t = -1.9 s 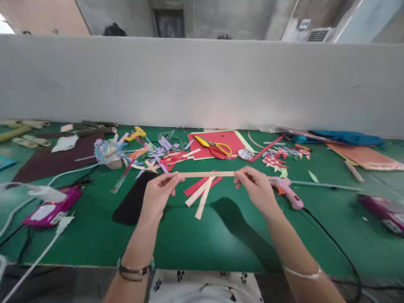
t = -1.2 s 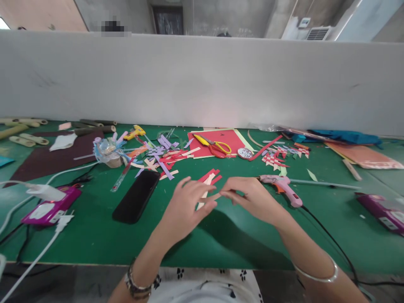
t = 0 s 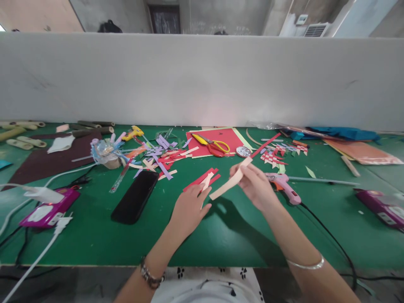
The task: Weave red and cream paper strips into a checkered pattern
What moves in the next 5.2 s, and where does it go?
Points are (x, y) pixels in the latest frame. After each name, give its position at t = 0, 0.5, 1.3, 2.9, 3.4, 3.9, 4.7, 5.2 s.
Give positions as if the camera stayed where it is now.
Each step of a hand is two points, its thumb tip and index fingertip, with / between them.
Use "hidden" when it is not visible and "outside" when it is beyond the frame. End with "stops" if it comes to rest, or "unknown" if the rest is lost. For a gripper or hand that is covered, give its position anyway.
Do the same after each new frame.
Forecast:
cream paper strip: (229, 184) (234, 197) (229, 197) (224, 197) (221, 197) (216, 174) (209, 169) (207, 163)
cream paper strip: (204, 182) (189, 174) (190, 189) stops
cream paper strip: (207, 183) (189, 191) (180, 200) stops
red paper strip: hidden hidden hidden hidden (185, 160) (189, 169) (214, 169) (208, 149)
red paper strip: hidden hidden (205, 177) (218, 177) stops
red paper strip: (197, 181) (195, 179) (196, 184) (183, 179) (183, 179) (183, 179) (183, 179) hidden
left hand: (208, 205)/(211, 194) (189, 191)/(193, 181) (204, 164)/(202, 159) unknown
right hand: (239, 167)/(237, 174) (218, 186)/(220, 190) (216, 185)/(217, 191) (217, 180)/(215, 185) (217, 180)/(219, 184) (218, 165)/(215, 166) (217, 154)/(217, 144) (219, 156)/(217, 151)

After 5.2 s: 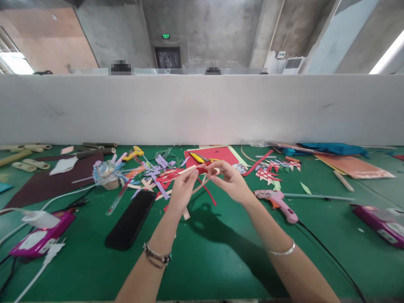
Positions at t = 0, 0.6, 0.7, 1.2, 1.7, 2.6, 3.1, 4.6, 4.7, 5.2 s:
cream paper strip: (201, 183) (195, 183) (193, 178) (188, 180) (187, 192) (205, 187) (189, 196) (194, 181) (194, 181) (192, 184)
red paper strip: (201, 170) (205, 191) (205, 192) (192, 177) (194, 208) (214, 190) (199, 182) (186, 187) stops
left hand: (200, 170)/(205, 168) (196, 170)/(197, 165) (193, 168)/(194, 164) (192, 167)/(185, 156) (196, 176)/(189, 158) (195, 175)/(194, 170) (196, 178)/(197, 180) (190, 178)/(186, 177) (191, 179)/(187, 178) (194, 177)/(190, 180)
right hand: (211, 176)/(210, 172) (198, 177)/(195, 161) (196, 183)/(196, 158) (194, 181)/(192, 168) (191, 193)/(185, 169) (197, 179)/(193, 182) (197, 184)/(201, 191) (194, 181)/(202, 188) (192, 181)/(201, 186) (191, 185)/(196, 193)

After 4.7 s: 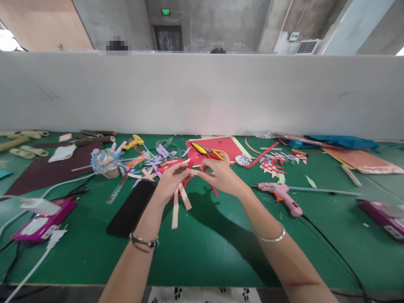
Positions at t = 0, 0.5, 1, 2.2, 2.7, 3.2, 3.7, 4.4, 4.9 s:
cream paper strip: (196, 173) (194, 175) (204, 208) (225, 224) stops
red paper strip: (188, 178) (188, 179) (201, 186) (202, 204) (202, 204) (203, 206) (205, 206) (207, 208) (207, 211)
red paper strip: (215, 190) (215, 190) (215, 190) (212, 187) (219, 154) (233, 182) (224, 173) (212, 184) (222, 197)
left hand: (194, 170)/(189, 168) (197, 167)/(192, 171) (201, 201)/(199, 190) (207, 225)/(205, 207) (207, 224)/(204, 205) (201, 205)/(198, 191) (202, 194)/(200, 193) (204, 192)/(203, 185) (207, 195)/(205, 193)
right hand: (194, 172)/(204, 177) (194, 176)/(198, 184) (205, 207)/(218, 214) (200, 175)/(201, 172) (221, 142)/(218, 144) (232, 159)/(238, 161) (222, 175)/(220, 171) (213, 187)/(214, 187) (211, 188)/(212, 191)

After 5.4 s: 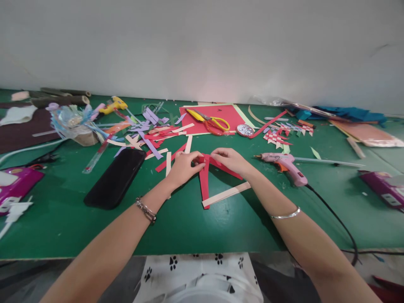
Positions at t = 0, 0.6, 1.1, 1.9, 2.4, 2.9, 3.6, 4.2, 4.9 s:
cream paper strip: (188, 146) (188, 146) (180, 153) (243, 116) (233, 155) (224, 168) (223, 169) (223, 166) (221, 174)
red paper strip: (224, 167) (219, 137) (222, 140) stops
right hand: (211, 156)/(210, 161) (210, 132)/(203, 131) (189, 145)/(186, 135) (251, 96)/(248, 101) (223, 144)/(222, 148) (211, 156)/(205, 154) (209, 155)/(205, 152) (209, 160)/(205, 154) (203, 163)/(207, 168)

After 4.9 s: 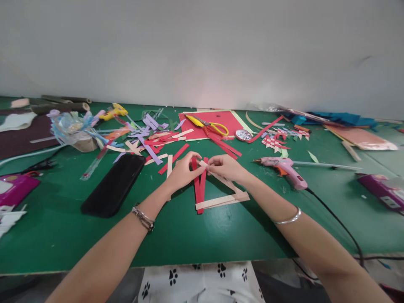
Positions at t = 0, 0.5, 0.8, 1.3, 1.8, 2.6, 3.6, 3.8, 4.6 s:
cream paper strip: (222, 178) (222, 182) (222, 182) (219, 185) (217, 188) (219, 188) (221, 191) stops
cream paper strip: (170, 169) (170, 169) (170, 169) (170, 169) (170, 169) (170, 169) (173, 157) (196, 133) (204, 166)
red paper strip: (199, 187) (198, 189) (199, 188) (196, 187) (196, 186) (196, 188) (199, 203) (200, 205) (206, 200)
left hand: (204, 166)/(201, 162) (198, 161)/(198, 164) (198, 160)/(198, 163) (197, 159)/(197, 162) (196, 158)/(197, 160) (188, 165)/(190, 153) (195, 182)/(198, 185) (196, 180)/(197, 182) (204, 176)/(206, 153)
right hand: (203, 168)/(207, 173) (206, 178)/(205, 181) (203, 173)/(211, 185) (205, 170)/(207, 177) (202, 180)/(204, 183) (203, 177)/(206, 181) (169, 152)/(170, 154) (196, 121)/(187, 124) (206, 166)/(212, 177)

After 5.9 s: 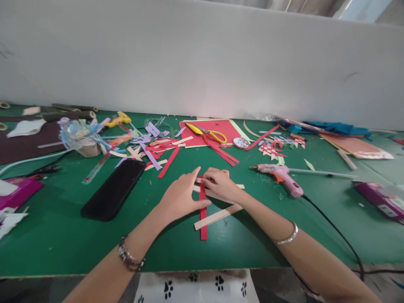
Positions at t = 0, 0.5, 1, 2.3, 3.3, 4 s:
cream paper strip: (219, 216) (220, 220) (222, 218) (221, 215) (223, 212) (226, 209)
cream paper strip: (219, 197) (212, 200) (216, 202) (220, 202) (223, 204) (225, 200)
cream paper strip: (221, 183) (222, 185) (221, 185) (221, 186) (218, 175) (213, 173)
red paper strip: (203, 210) (203, 214) (206, 213) (203, 201) (201, 189) (201, 185)
left hand: (207, 202)/(200, 171) (210, 228)/(205, 195) (212, 233)/(211, 205) (209, 229)/(207, 202) (206, 226)/(205, 196) (208, 249)/(205, 211)
right hand: (202, 179)/(205, 187) (199, 182)/(205, 190) (199, 182)/(207, 190) (198, 186)/(194, 177) (197, 173)/(196, 173) (206, 166)/(203, 160)

